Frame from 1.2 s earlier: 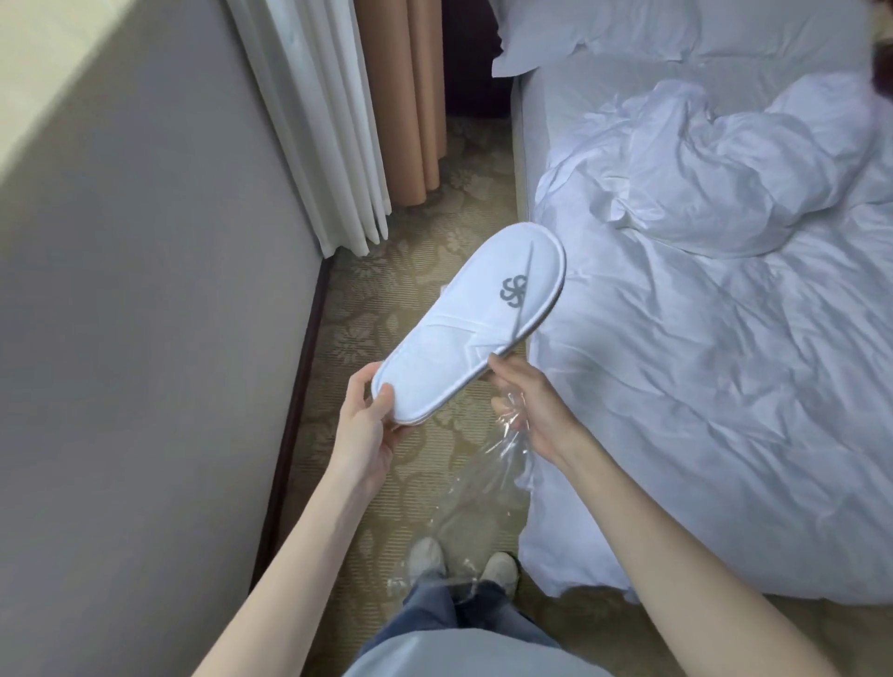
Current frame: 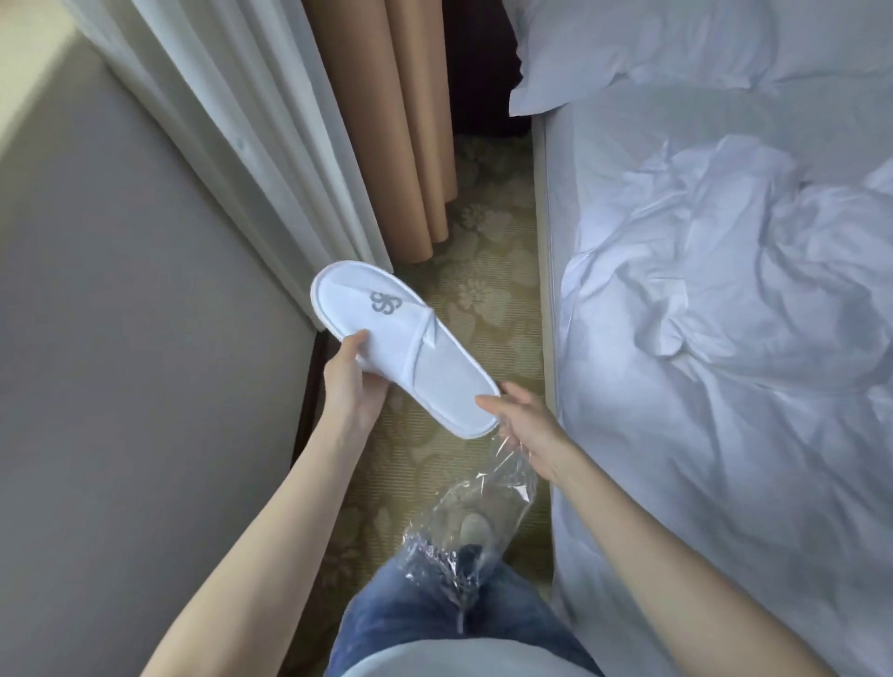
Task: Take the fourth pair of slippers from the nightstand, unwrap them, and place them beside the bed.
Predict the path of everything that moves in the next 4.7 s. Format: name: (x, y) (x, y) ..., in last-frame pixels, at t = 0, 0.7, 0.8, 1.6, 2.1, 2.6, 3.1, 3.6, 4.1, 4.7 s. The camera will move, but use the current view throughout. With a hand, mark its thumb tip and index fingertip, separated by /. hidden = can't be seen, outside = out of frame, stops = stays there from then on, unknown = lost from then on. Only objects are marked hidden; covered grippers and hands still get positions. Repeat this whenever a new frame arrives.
white slipper with gray logo: (406, 348) (433, 284) (440, 294) (475, 340) (480, 315) (480, 304) stops
white slipper with gray logo: hidden (412, 299) (421, 307) (476, 354) (476, 349) (476, 350) (480, 340) (485, 328) stops
clear plastic wrapper: (469, 523) (469, 380) (481, 379) (498, 411) (497, 413) (497, 417) (496, 414) (500, 400) stops
left hand: (373, 335)/(377, 323) (382, 261)/(378, 253) (393, 269)/(386, 267) (445, 338)/(440, 341) (447, 316)/(443, 320) (444, 314)/(446, 307) (451, 333)/(454, 328) (453, 327)/(455, 323) (457, 331)/(453, 322) (451, 330)/(446, 319)
right hand: (476, 400)/(477, 392) (489, 297)/(493, 288) (495, 300)/(497, 292) (505, 359)/(511, 351) (506, 360)/(513, 356) (507, 363)/(515, 355) (511, 364)/(517, 353) (510, 348)/(522, 335) (515, 339)/(528, 328) (511, 345)/(522, 331)

